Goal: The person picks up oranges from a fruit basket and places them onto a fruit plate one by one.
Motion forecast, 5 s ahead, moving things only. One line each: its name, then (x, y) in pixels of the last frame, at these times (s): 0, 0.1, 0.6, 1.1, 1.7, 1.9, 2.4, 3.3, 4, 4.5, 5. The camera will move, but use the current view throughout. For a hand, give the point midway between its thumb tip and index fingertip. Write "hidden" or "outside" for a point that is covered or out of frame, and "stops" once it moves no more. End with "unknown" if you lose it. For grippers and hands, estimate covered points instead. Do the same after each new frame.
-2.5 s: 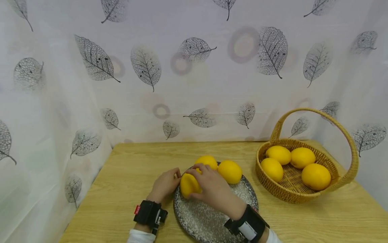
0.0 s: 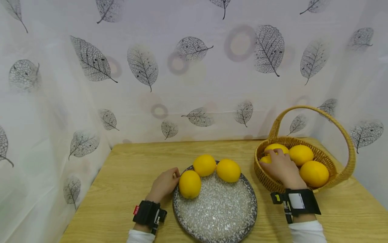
yellow-orange fruit: (270, 167) (270, 167) (270, 168) (271, 169) (271, 170) (271, 170) (272, 168) (273, 167) (273, 165) (268, 163) (256, 163)
right hand: (263, 158) (263, 159) (263, 160) (262, 162) (262, 164) (262, 164) (263, 164) (264, 163) (264, 161) (258, 158) (246, 159)

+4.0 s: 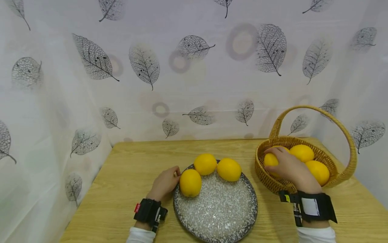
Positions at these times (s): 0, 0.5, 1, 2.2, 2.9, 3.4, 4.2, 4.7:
yellow-orange fruit: (274, 165) (268, 162) (257, 162) (219, 175) (212, 183) stops
right hand: (265, 160) (259, 157) (247, 158) (212, 179) (206, 186) (208, 185) stops

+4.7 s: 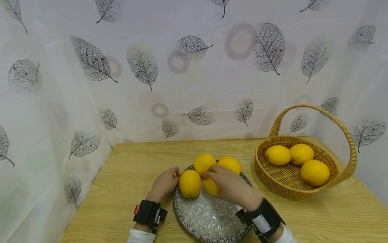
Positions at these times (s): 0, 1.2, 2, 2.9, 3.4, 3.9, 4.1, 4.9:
right hand: (210, 186) (211, 182) (207, 183) (216, 170) (240, 155) (259, 145) (263, 141) (267, 152)

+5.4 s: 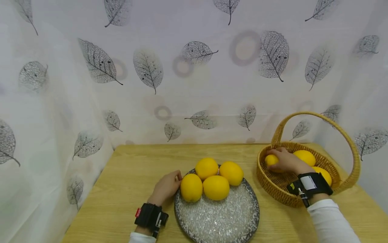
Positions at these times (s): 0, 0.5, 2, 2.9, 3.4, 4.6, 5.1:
yellow-orange fruit: (276, 162) (275, 163) (275, 162) (272, 159) (266, 157) (240, 196) (241, 200)
right hand: (267, 161) (266, 162) (266, 162) (263, 159) (258, 158) (231, 199) (232, 202)

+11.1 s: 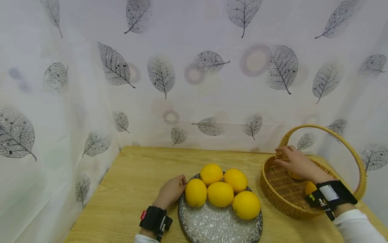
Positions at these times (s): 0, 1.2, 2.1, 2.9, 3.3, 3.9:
right hand: (275, 156) (293, 163) (291, 163) (287, 164) stops

